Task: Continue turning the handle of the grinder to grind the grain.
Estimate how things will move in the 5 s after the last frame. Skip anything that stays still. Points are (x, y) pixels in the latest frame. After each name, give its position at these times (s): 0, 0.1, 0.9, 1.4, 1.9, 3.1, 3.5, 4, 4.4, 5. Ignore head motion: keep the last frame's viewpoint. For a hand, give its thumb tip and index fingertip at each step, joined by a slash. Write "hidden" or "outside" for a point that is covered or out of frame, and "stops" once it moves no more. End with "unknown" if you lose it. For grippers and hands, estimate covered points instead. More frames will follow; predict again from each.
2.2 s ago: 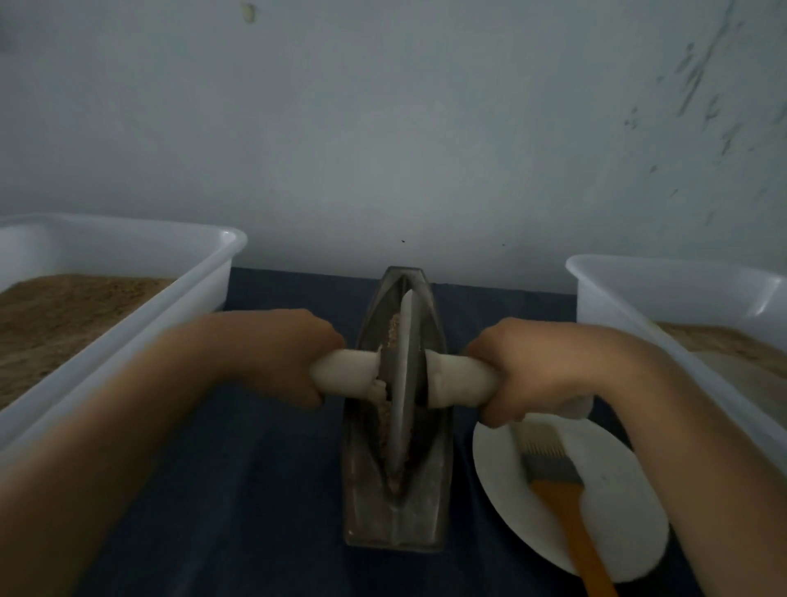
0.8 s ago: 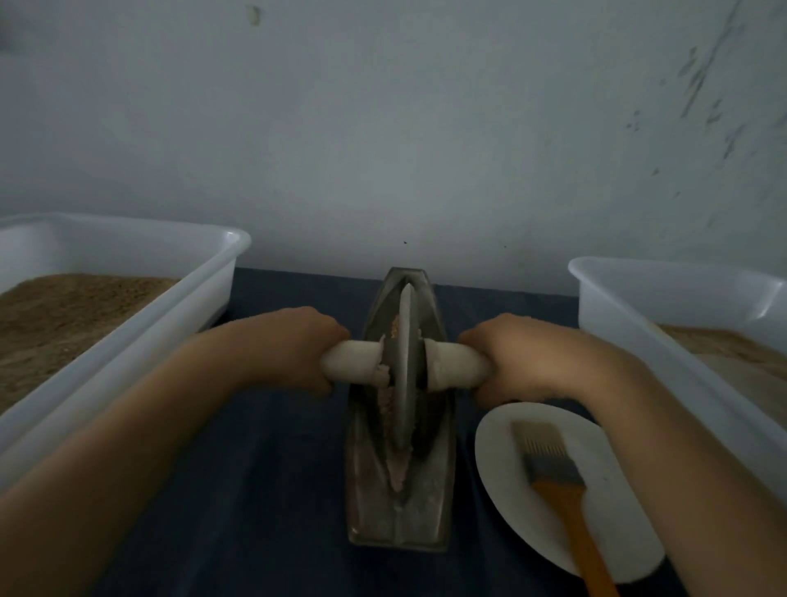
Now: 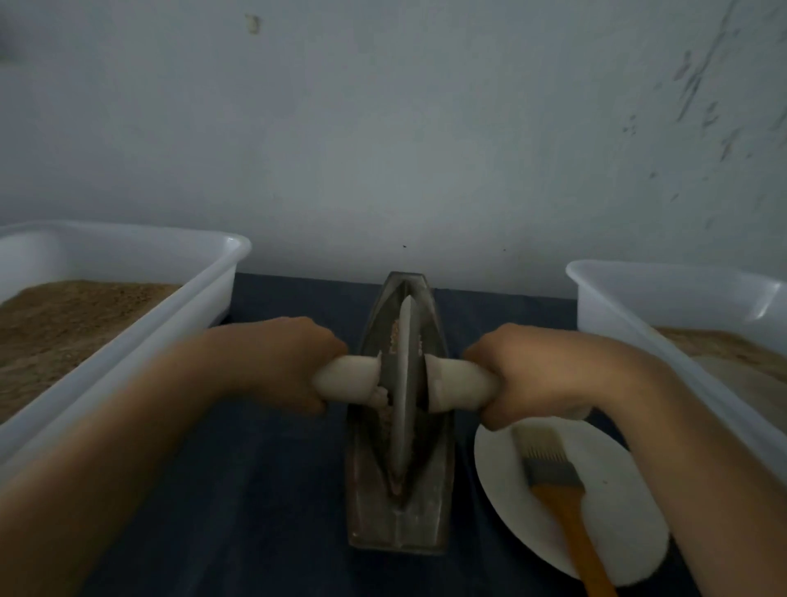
metal grinding wheel with white handles: (405, 383) (405, 390) (407, 345) (408, 360) (406, 335) (409, 340) (406, 389) (410, 319) (409, 369) (410, 326)
left hand: (330, 409)/(349, 381) (326, 423)/(344, 396) (349, 347)/(352, 319) (339, 372)/(352, 343) (352, 333)/(351, 312) (348, 342)/(350, 317) (322, 415)/(336, 392) (357, 319)/(355, 297) (337, 386)/(352, 354) (350, 330)/(349, 307)
right hand: (482, 420)/(473, 403) (484, 432)/(478, 416) (466, 371)/(464, 359) (467, 393)/(459, 379) (461, 351)/(460, 339) (460, 359)/(458, 350) (485, 428)/(482, 412) (454, 326)/(455, 314) (472, 405)/(469, 386) (454, 331)/(453, 322)

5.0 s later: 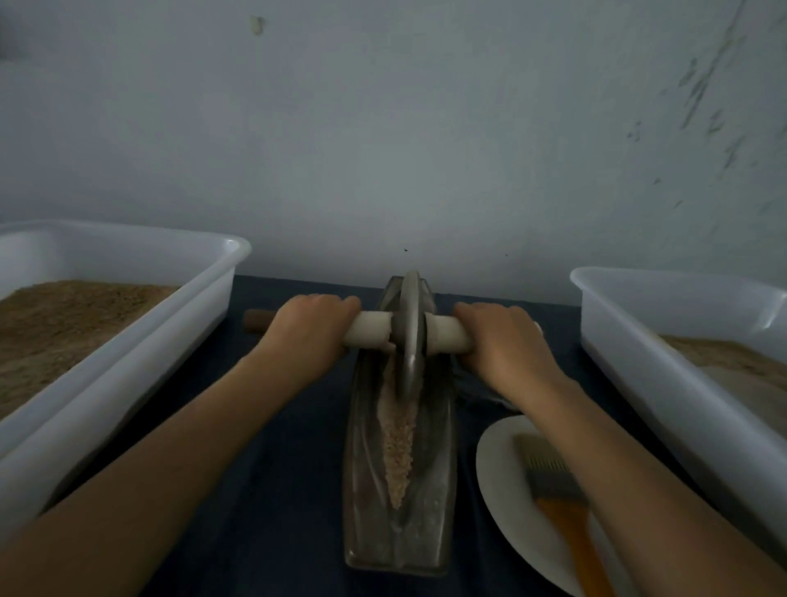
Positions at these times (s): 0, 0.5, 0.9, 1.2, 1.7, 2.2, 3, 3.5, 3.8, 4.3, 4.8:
metal grinding wheel with white handles: (411, 332) (410, 368) (407, 374) (413, 328) (409, 377) (409, 354) (408, 397) (412, 325) (409, 346) (410, 369) (410, 337)
left hand: (349, 336)/(349, 312) (338, 383)/(352, 350) (334, 397)/(348, 367) (356, 325)/(355, 303) (334, 396)/(348, 364) (343, 368)/(352, 337) (320, 426)/(337, 396) (353, 323)/(351, 303) (345, 357)/(348, 328) (335, 394)/(347, 365) (353, 337)/(350, 315)
right hand: (456, 338)/(455, 329) (469, 404)/(464, 385) (468, 410)/(468, 398) (455, 337)/(453, 327) (475, 412)/(479, 402) (460, 383)/(460, 371) (484, 446)/(484, 427) (457, 332)/(455, 325) (466, 372)/(465, 360) (470, 409)/(476, 395) (457, 349)/(459, 342)

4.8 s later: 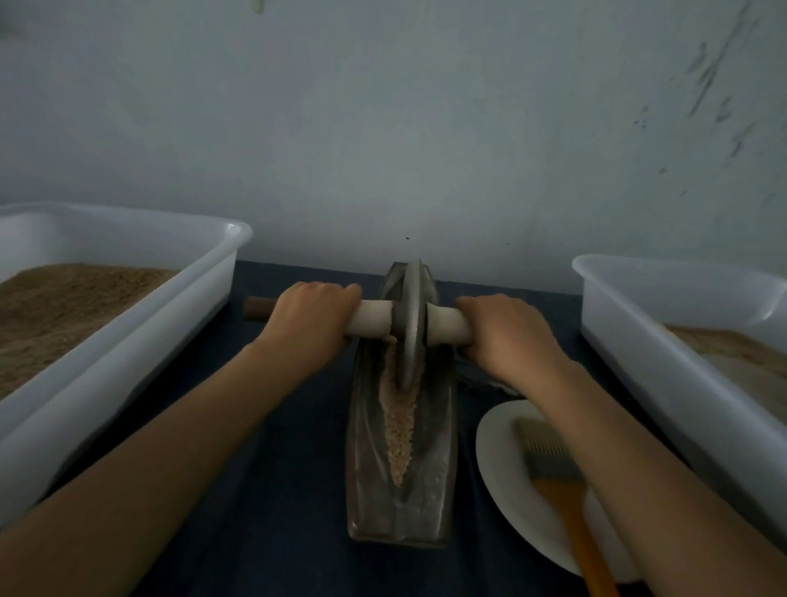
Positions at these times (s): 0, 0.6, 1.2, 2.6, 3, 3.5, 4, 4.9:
metal grinding wheel with white handles: (412, 322) (410, 352) (412, 340) (412, 377) (411, 314) (413, 371) (410, 321) (410, 348)
left hand: (355, 322)/(352, 300) (338, 376)/(346, 350) (347, 352)/(352, 322) (327, 401)/(339, 375) (357, 310)/(353, 290) (333, 393)/(344, 365) (351, 327)/(351, 302) (341, 370)/(350, 341)
right hand: (459, 335)/(461, 327) (467, 394)/(462, 385) (467, 377)/(474, 366) (483, 429)/(484, 414) (458, 326)/(454, 317) (482, 411)/(482, 401) (456, 329)/(455, 322) (465, 382)/(465, 369)

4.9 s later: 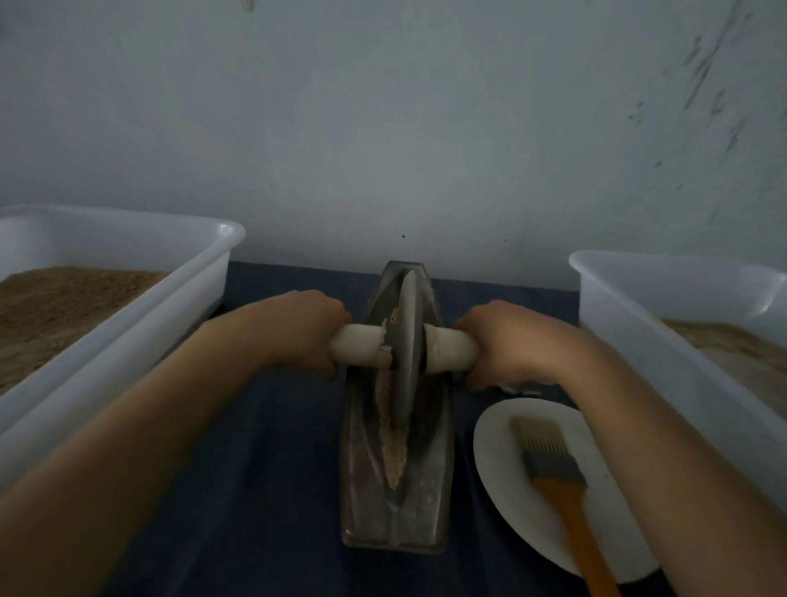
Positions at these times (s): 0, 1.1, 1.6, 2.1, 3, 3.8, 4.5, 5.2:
metal grinding wheel with white handles: (406, 347) (405, 358) (411, 313) (404, 377) (407, 359) (410, 310) (408, 365) (406, 329)
left hand: (336, 371)/(346, 341) (332, 384)/(340, 355) (354, 309)/(350, 290) (319, 407)/(331, 380) (336, 378)/(346, 347) (353, 304)/(348, 288) (322, 393)/(325, 381) (349, 328)/(347, 305)
right hand: (462, 380)/(462, 367) (468, 397)/(471, 389) (457, 321)/(457, 319) (478, 419)/(478, 402) (470, 393)/(471, 383) (453, 317)/(452, 309) (473, 408)/(473, 397) (457, 339)/(456, 333)

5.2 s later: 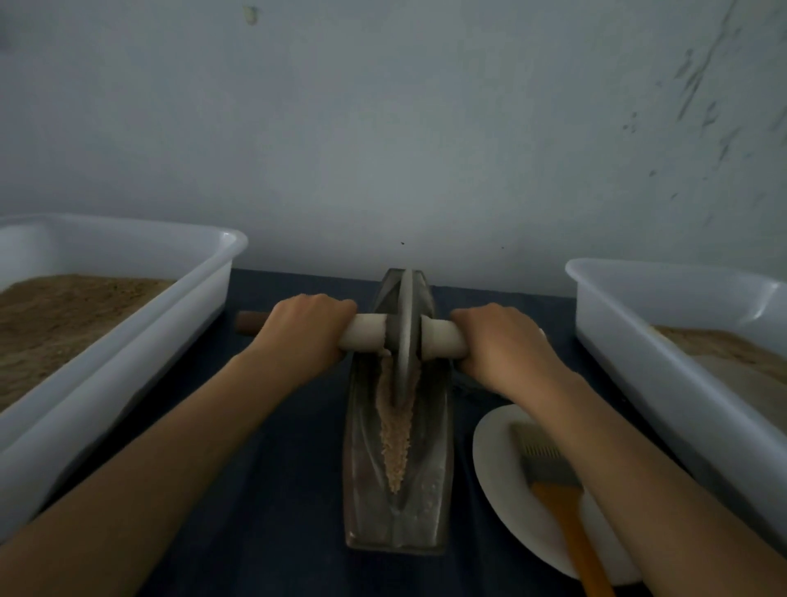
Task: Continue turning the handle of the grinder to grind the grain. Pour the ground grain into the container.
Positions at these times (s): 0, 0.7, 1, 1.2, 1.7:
metal grinding wheel with white handles: (406, 336) (466, 282) (508, 273) (507, 295) (503, 316)
left hand: (350, 336)/(348, 312) (319, 388)/(308, 324) (319, 411)/(327, 388) (320, 417)/(332, 403) (344, 395)/(375, 419)
right hand: (456, 346)/(455, 340) (489, 324)/(496, 331) (521, 334)/(531, 331) (519, 349)/(536, 342) (518, 362)/(524, 341)

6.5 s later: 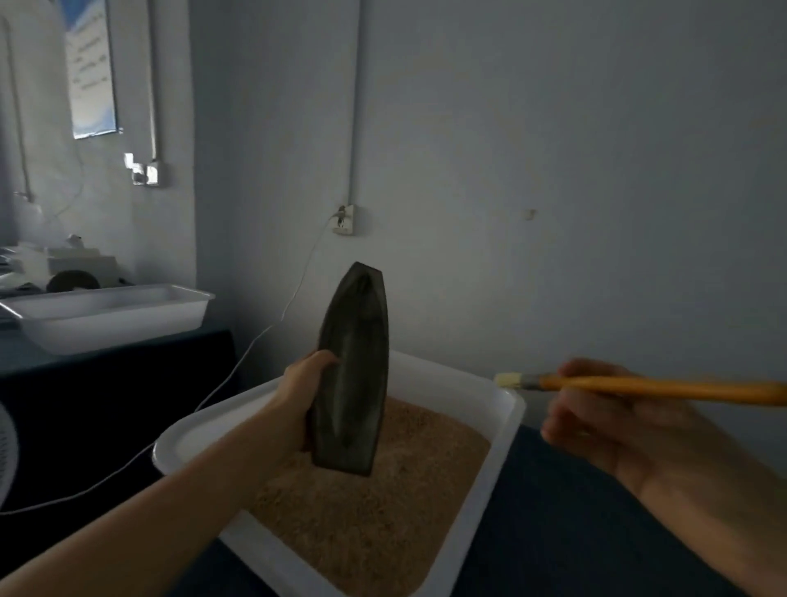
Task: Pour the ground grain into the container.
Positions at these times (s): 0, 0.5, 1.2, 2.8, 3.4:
boat-shaped metal grinding trough: hidden (350, 373) (361, 348) hidden hidden
orange-handled brush: hidden (388, 299) (431, 286) outside hidden

